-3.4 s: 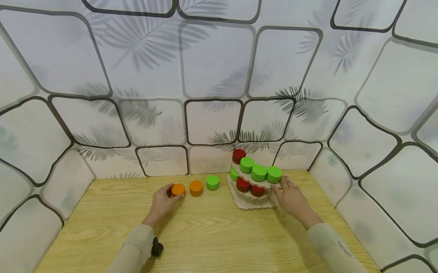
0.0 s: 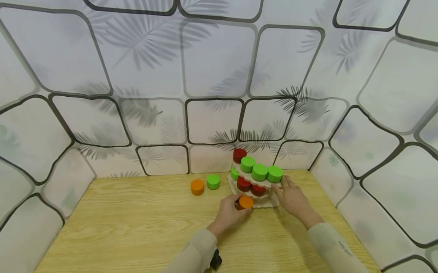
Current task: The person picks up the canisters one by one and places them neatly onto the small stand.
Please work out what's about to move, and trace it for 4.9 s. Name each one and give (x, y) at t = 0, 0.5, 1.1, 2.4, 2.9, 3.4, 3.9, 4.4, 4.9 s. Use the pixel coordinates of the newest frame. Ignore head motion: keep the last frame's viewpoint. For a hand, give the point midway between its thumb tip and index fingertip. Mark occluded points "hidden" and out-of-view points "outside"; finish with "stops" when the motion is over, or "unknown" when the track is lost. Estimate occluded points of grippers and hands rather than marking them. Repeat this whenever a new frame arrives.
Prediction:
left hand: (248, 201) (249, 201) (251, 201) (208, 191) (197, 186) (196, 186) (197, 185) (198, 185) (201, 188)

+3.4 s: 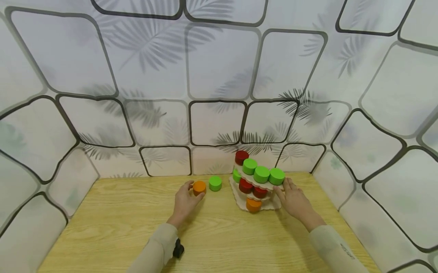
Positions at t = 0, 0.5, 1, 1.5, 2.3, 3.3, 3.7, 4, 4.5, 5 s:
orange-lidded canister: (199, 188) (199, 188) (199, 187) (202, 190) (216, 196) (233, 197) (235, 197) (237, 196) stops
left hand: (198, 187) (199, 186) (200, 187) (203, 189) (218, 196) (235, 197) (238, 196) (241, 196) stops

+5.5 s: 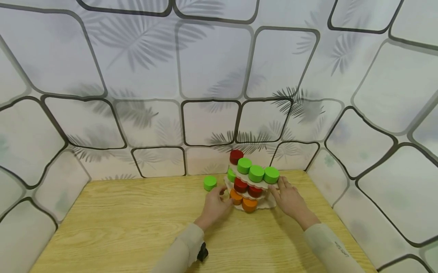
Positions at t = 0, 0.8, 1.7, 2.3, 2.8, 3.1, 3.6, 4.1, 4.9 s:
green-lidded canister: (210, 183) (210, 183) (210, 183) (210, 183) (210, 183) (212, 183) (219, 185) (222, 185) (228, 184)
left hand: (230, 193) (206, 189) (207, 184) (209, 183) (210, 183) (213, 183) (220, 185) (222, 185) (226, 185)

